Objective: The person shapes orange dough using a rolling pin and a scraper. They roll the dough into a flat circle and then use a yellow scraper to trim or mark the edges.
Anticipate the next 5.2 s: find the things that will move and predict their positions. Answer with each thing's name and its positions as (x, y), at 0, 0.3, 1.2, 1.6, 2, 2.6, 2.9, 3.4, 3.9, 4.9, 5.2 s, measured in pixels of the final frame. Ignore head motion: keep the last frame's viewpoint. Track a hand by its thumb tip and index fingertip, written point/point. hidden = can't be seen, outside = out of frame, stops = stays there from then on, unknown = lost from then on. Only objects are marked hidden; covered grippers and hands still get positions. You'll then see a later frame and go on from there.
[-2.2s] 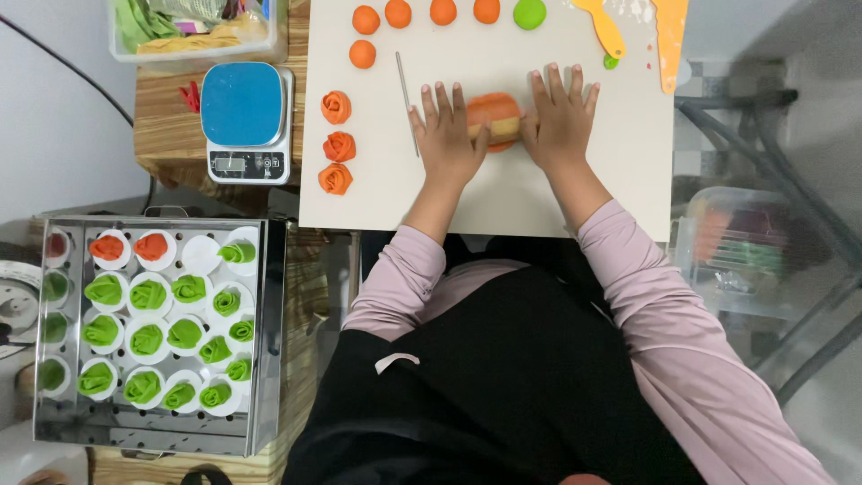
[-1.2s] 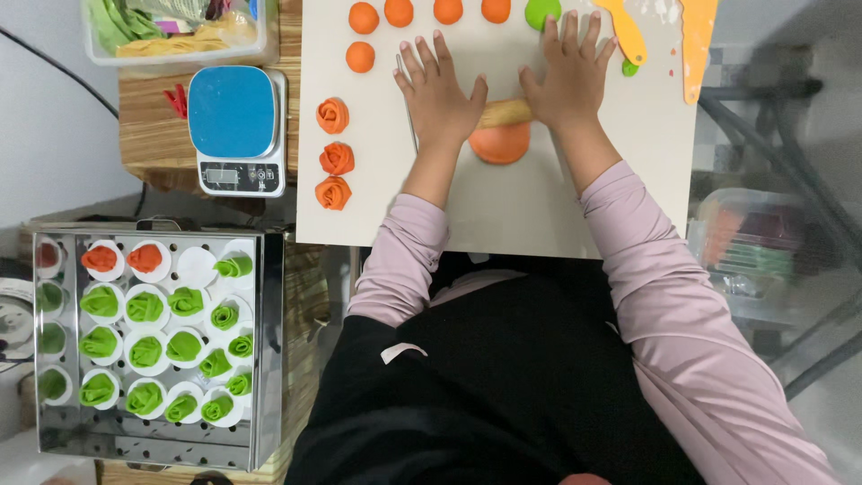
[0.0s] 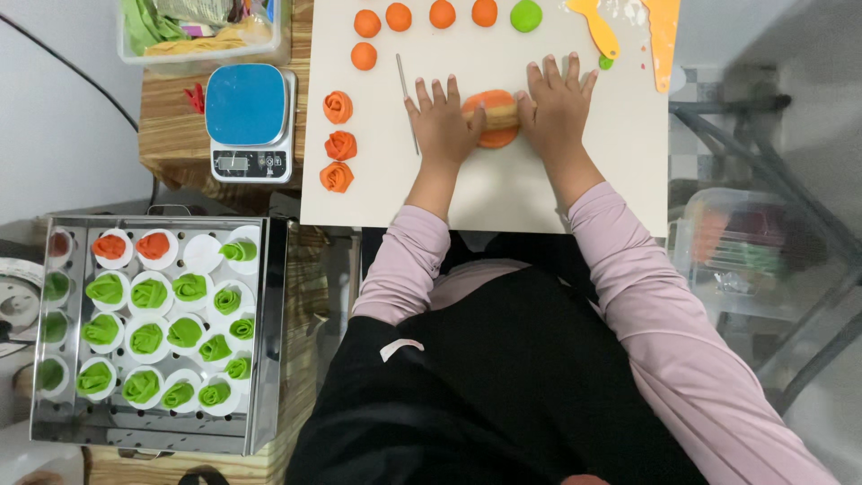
wooden rolling pin: (496, 117) (494, 126) (492, 101) (491, 84) (493, 100) (503, 110) (549, 79) (552, 77) (564, 69) (490, 119) (489, 101)
left hand: (480, 106)/(450, 77) (483, 121)/(451, 88) (478, 82)/(439, 40) (475, 54)/(429, 13) (476, 85)/(440, 46) (469, 118)/(412, 89) (491, 120)/(471, 72) (487, 106)/(486, 100) (485, 127)/(455, 82) (469, 96)/(446, 57) (471, 64)/(436, 27)
right hand: (523, 93)/(532, 67) (522, 109)/(539, 74) (521, 70)/(528, 38) (511, 49)/(531, 5) (520, 71)/(529, 42) (534, 119)/(546, 103) (561, 114)/(588, 94) (559, 105)/(590, 91) (571, 105)/(600, 91) (510, 110)/(533, 71) (510, 74)/(523, 43)

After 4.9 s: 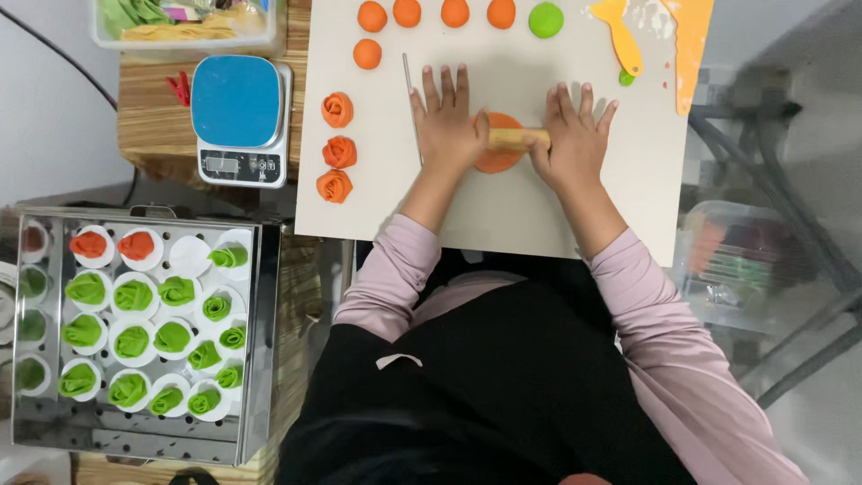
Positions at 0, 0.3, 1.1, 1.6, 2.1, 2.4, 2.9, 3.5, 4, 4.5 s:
wooden rolling pin: (504, 139) (503, 118) (505, 140) (506, 153) (504, 132) (503, 116) (505, 120) (501, 157) (516, 140) (560, 124)
left hand: (483, 112)/(460, 68) (486, 77)/(451, 33) (487, 122)/(459, 83) (489, 152)/(458, 114) (486, 112)/(457, 77) (486, 85)/(457, 42) (484, 95)/(454, 51) (486, 160)/(456, 120) (430, 136)/(431, 110) (485, 120)/(477, 114)
right hand: (527, 134)/(554, 91) (528, 91)/(544, 57) (528, 131)/(558, 92) (544, 135)/(557, 106) (539, 103)/(547, 73) (532, 84)/(542, 39) (528, 85)/(543, 41) (522, 153)/(540, 118) (546, 167)/(562, 145) (571, 160)/(596, 140)

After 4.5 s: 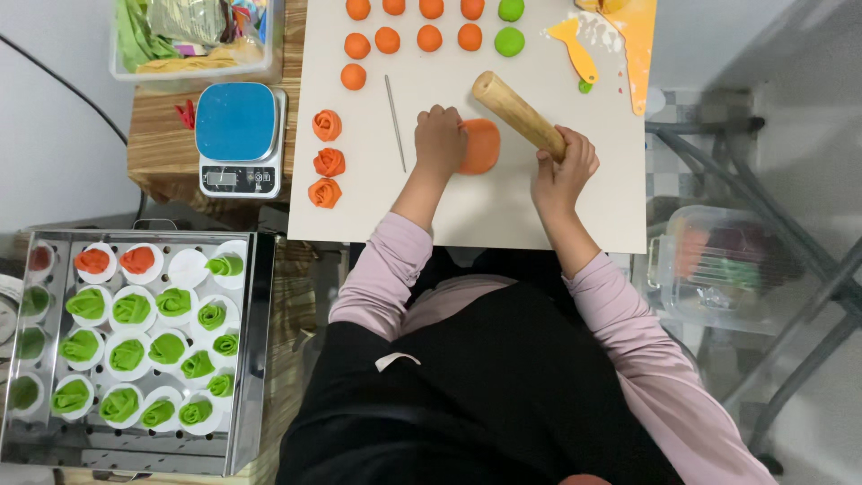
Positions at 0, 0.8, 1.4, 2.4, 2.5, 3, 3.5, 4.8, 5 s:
wooden rolling pin: (523, 119) (520, 118) (476, 116) (472, 120) (472, 126) (470, 148) (469, 126) (483, 119) (481, 116)
flattened orange dough: (473, 147) (468, 123) stops
left hand: (461, 129)/(454, 124) (429, 134)/(404, 109) (454, 90)/(431, 58) (459, 107)/(430, 73) (460, 119)/(429, 90) (465, 160)/(429, 126) (465, 120)/(426, 86) (472, 105)/(451, 97) (455, 93)/(450, 89)
right hand: (535, 150)/(557, 132) (541, 148)/(553, 132) (489, 112)/(502, 77) (489, 113)/(501, 84) (488, 127)/(499, 100) (491, 169)/(501, 133) (488, 122)/(493, 95) (490, 137)/(499, 111) (497, 111)/(515, 102)

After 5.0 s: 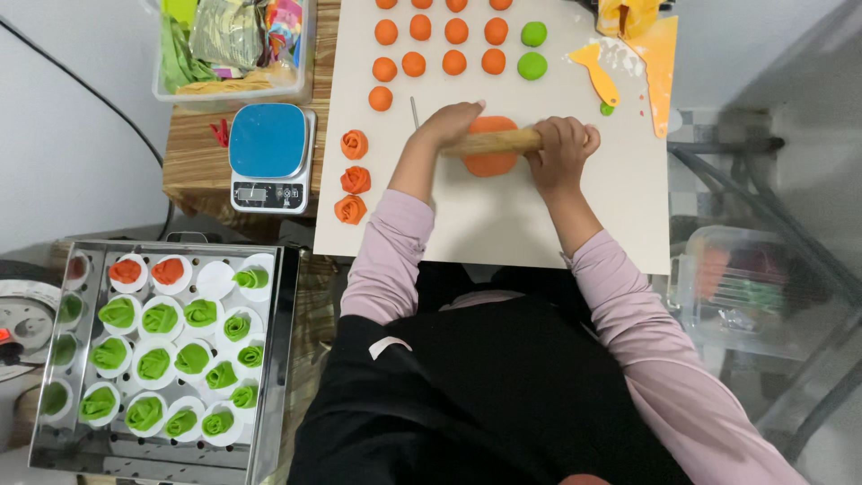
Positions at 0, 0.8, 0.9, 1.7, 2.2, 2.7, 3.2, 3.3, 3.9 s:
wooden rolling pin: (504, 140) (583, 126) (582, 127) (509, 171) (506, 142) (507, 135) (510, 173) (514, 175) (568, 153)
flattened orange dough: (489, 145) (497, 150) (506, 151) (491, 162) stops
left hand: (480, 118)/(473, 113) (496, 124)/(499, 126) (497, 126)/(510, 131) (476, 158)/(450, 129) (471, 100)/(438, 67) (472, 84)/(443, 55) (474, 154)/(469, 139) (475, 155)/(471, 119) (483, 140)/(479, 136)
right hand: (520, 136)/(538, 127) (576, 123)/(594, 117) (575, 131)/(592, 119) (500, 185)/(510, 155) (501, 120)/(512, 87) (507, 110)/(520, 68) (514, 183)/(517, 166) (518, 184)/(519, 166) (566, 162)/(584, 151)

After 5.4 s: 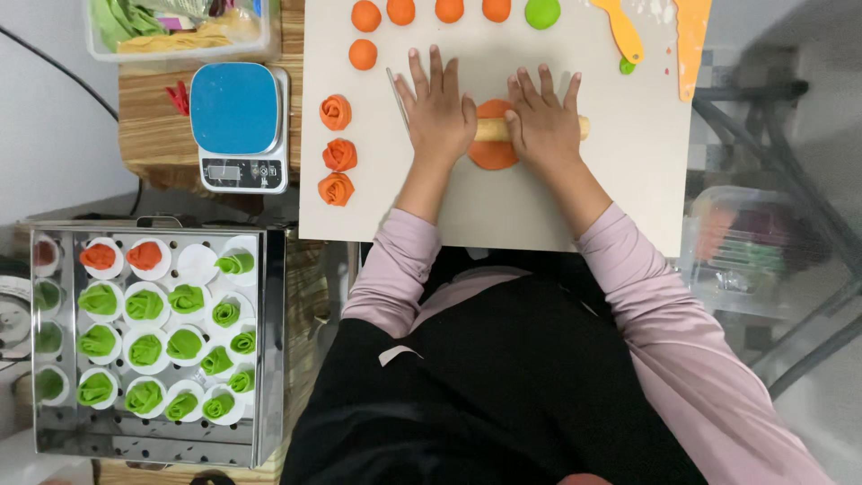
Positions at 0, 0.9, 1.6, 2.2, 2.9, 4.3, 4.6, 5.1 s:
wooden rolling pin: (512, 129) (506, 132) (548, 146) (570, 140) (576, 134) (502, 94) (505, 91) (506, 119)
left hand: (465, 99)/(454, 60) (464, 109)/(438, 73) (480, 117)/(475, 94) (494, 107)/(487, 108) (486, 120)/(478, 116) (455, 52)/(419, 16) (457, 47)/(422, 9) (466, 107)/(433, 74)
right hand: (511, 111)/(514, 79) (509, 130)/(519, 82) (565, 157)/(583, 146) (576, 155)/(599, 140) (581, 154)/(606, 138) (499, 61)/(508, 14) (500, 58)/(517, 4) (498, 109)/(521, 69)

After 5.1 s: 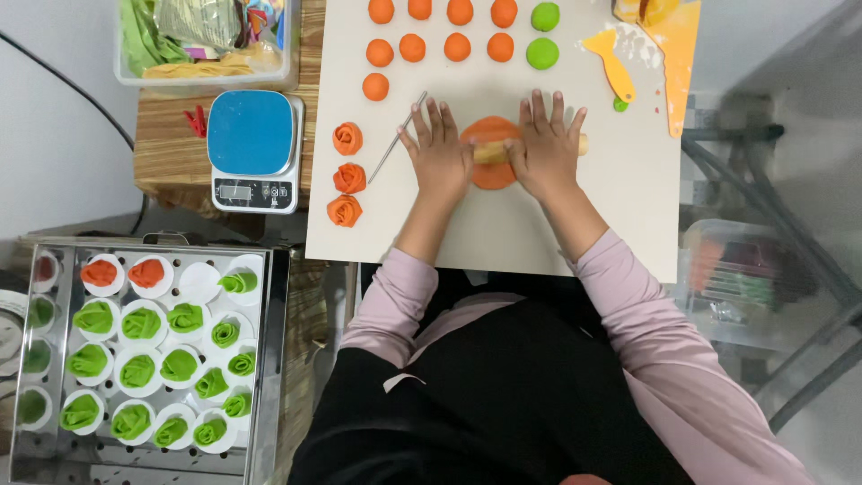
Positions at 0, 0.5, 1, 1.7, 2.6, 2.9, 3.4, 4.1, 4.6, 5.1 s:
wooden rolling pin: (512, 150) (505, 117) (513, 150) (573, 190) (594, 196) (600, 196) (556, 192) (510, 163) (508, 134) (508, 128)
flattened orange dough: (492, 152) (492, 152) (492, 152) (492, 152) (494, 158) (520, 158) (491, 163) stops
left hand: (474, 137)/(444, 107) (469, 80)/(435, 40) (476, 145)/(453, 110) (487, 144)/(469, 120) (508, 142)/(504, 143) (529, 156)/(531, 146) (435, 190)/(406, 156) (467, 138)/(444, 105) (463, 91)/(433, 59) (463, 79)/(435, 47)
right hand: (505, 140)/(525, 104) (502, 89)/(515, 36) (500, 156)/(515, 106) (596, 206)/(604, 187) (607, 203)/(620, 190) (605, 207)/(625, 191) (572, 203)/(577, 183) (506, 161)/(509, 124) (507, 107)/(514, 68) (504, 96)/(518, 47)

